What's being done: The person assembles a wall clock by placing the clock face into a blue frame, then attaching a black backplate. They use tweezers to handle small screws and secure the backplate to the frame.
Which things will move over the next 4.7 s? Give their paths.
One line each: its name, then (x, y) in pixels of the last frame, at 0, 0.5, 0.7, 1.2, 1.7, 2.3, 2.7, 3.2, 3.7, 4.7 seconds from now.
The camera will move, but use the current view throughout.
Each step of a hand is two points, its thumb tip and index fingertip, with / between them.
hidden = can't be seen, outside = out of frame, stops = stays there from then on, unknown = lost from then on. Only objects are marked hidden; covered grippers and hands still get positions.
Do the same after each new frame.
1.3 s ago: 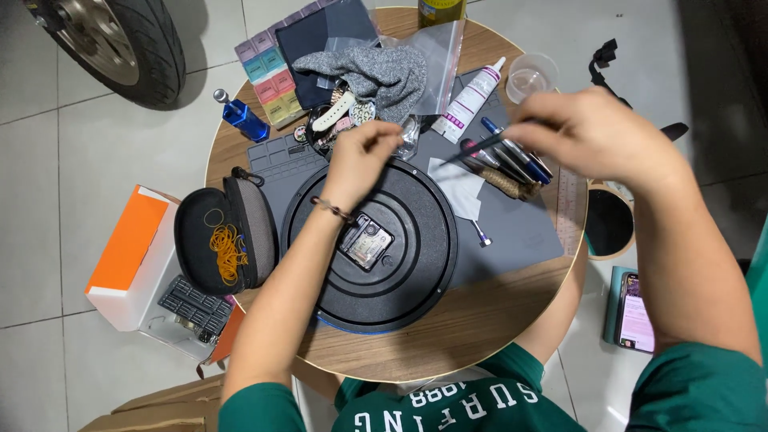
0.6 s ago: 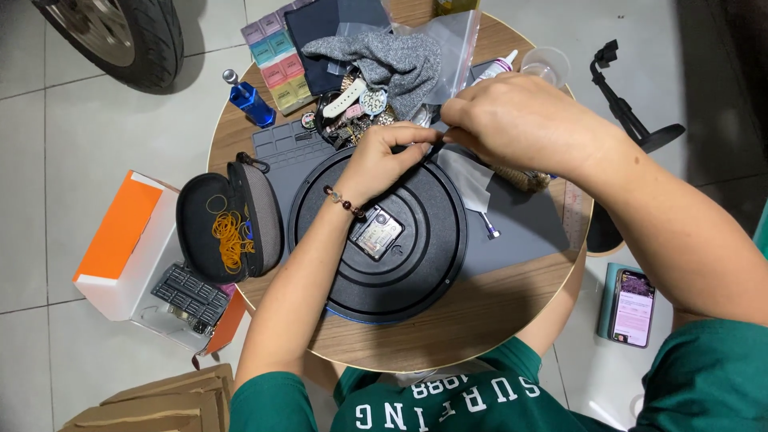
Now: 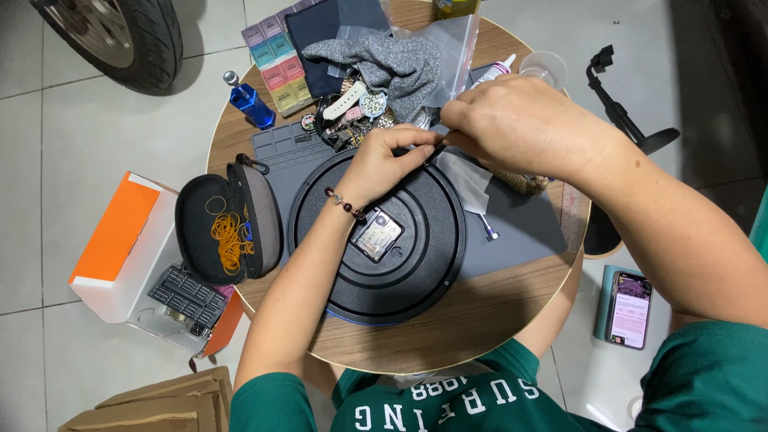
thin black tweezers: (445, 137) (440, 147) (447, 166) (444, 151) (441, 152) (440, 154) (433, 150) (429, 146) (433, 142) hidden
left hand: (432, 149)/(443, 141) (403, 159)/(435, 139) (400, 163)/(435, 145) (403, 160)/(432, 143) (404, 162)/(433, 149) (405, 153)/(434, 139) (443, 164)/(445, 146) (437, 153)/(426, 152) (434, 154)/(422, 150) (435, 154)/(430, 159)
right hand: (457, 134)/(473, 128) (467, 137)/(474, 135) (474, 165)/(478, 165) (462, 148)/(482, 144) (470, 145)/(480, 144) (465, 145)/(468, 145) (453, 148)/(454, 132) (443, 144)/(444, 132) (436, 144)/(460, 126) (450, 135)/(463, 135)

